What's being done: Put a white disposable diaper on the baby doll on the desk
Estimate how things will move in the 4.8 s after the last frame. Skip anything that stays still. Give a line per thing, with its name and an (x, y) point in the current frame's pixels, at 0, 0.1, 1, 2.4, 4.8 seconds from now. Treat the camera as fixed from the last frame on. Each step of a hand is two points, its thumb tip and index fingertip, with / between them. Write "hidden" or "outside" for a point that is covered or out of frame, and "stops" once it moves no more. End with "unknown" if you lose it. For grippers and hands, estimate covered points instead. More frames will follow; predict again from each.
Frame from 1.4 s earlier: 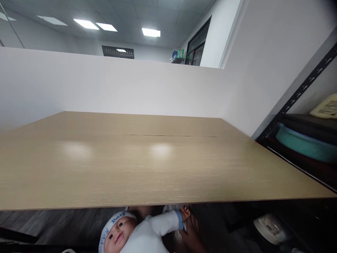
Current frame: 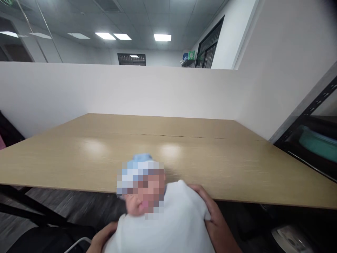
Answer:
baby doll in white outfit: (166, 235) (171, 224) (175, 177) (169, 130) (168, 130)
right hand: (195, 218)/(183, 190) (195, 199)/(186, 180) (205, 175)/(203, 170) (185, 133)/(187, 130) unknown

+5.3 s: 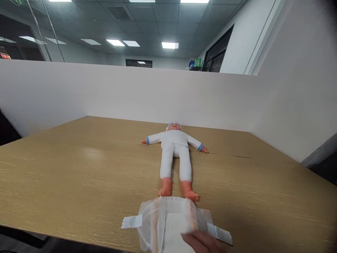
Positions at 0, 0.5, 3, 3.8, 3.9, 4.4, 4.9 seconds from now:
white disposable diaper: hidden (174, 234) (175, 174) (175, 174) (175, 174) (175, 169) (175, 146)

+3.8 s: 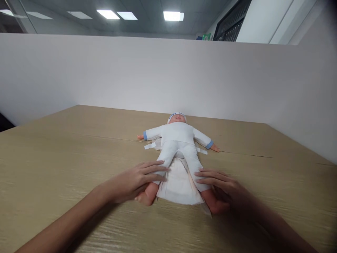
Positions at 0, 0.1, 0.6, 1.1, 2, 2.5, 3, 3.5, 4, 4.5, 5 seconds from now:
baby doll in white outfit: (178, 139) (179, 139) (179, 135) (179, 135) (179, 152) (177, 150) stops
white disposable diaper: (178, 179) (178, 179) (178, 175) (179, 145) (180, 171) (181, 174) (180, 174) (186, 174) (177, 172) stops
left hand: (149, 186)/(169, 183) (156, 188)/(169, 183) (165, 186)/(167, 183) (174, 128)/(172, 130) (171, 139)/(170, 139) (205, 170)/(199, 156) (201, 171)/(196, 155) (195, 163)/(191, 143) (148, 169)/(141, 169) (160, 149)/(155, 158) (148, 149)/(141, 159)
right hand: (210, 188)/(197, 182) (213, 185)/(199, 180) (202, 190)/(188, 177) (189, 132)/(186, 136) (208, 164)/(210, 168) (207, 172)/(216, 179) (190, 151)/(196, 159) (196, 178)/(191, 157) (185, 161)/(183, 158) (170, 155)/(177, 159) (166, 164)/(161, 162)

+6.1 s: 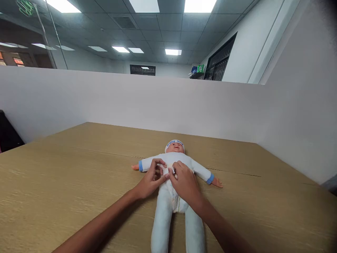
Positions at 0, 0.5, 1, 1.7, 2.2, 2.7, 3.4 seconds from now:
left hand: (169, 174)/(165, 166) (175, 221)/(175, 219) (174, 203)/(165, 201) (171, 201)/(169, 201) (170, 194)/(162, 187) (170, 190)/(169, 193) (158, 165)/(156, 158)
right hand: (172, 169)/(172, 174) (182, 210)/(182, 208) (181, 203)/(185, 211) (181, 210)/(180, 205) (184, 198)/(189, 198) (184, 197)/(186, 202) (195, 168)/(196, 164)

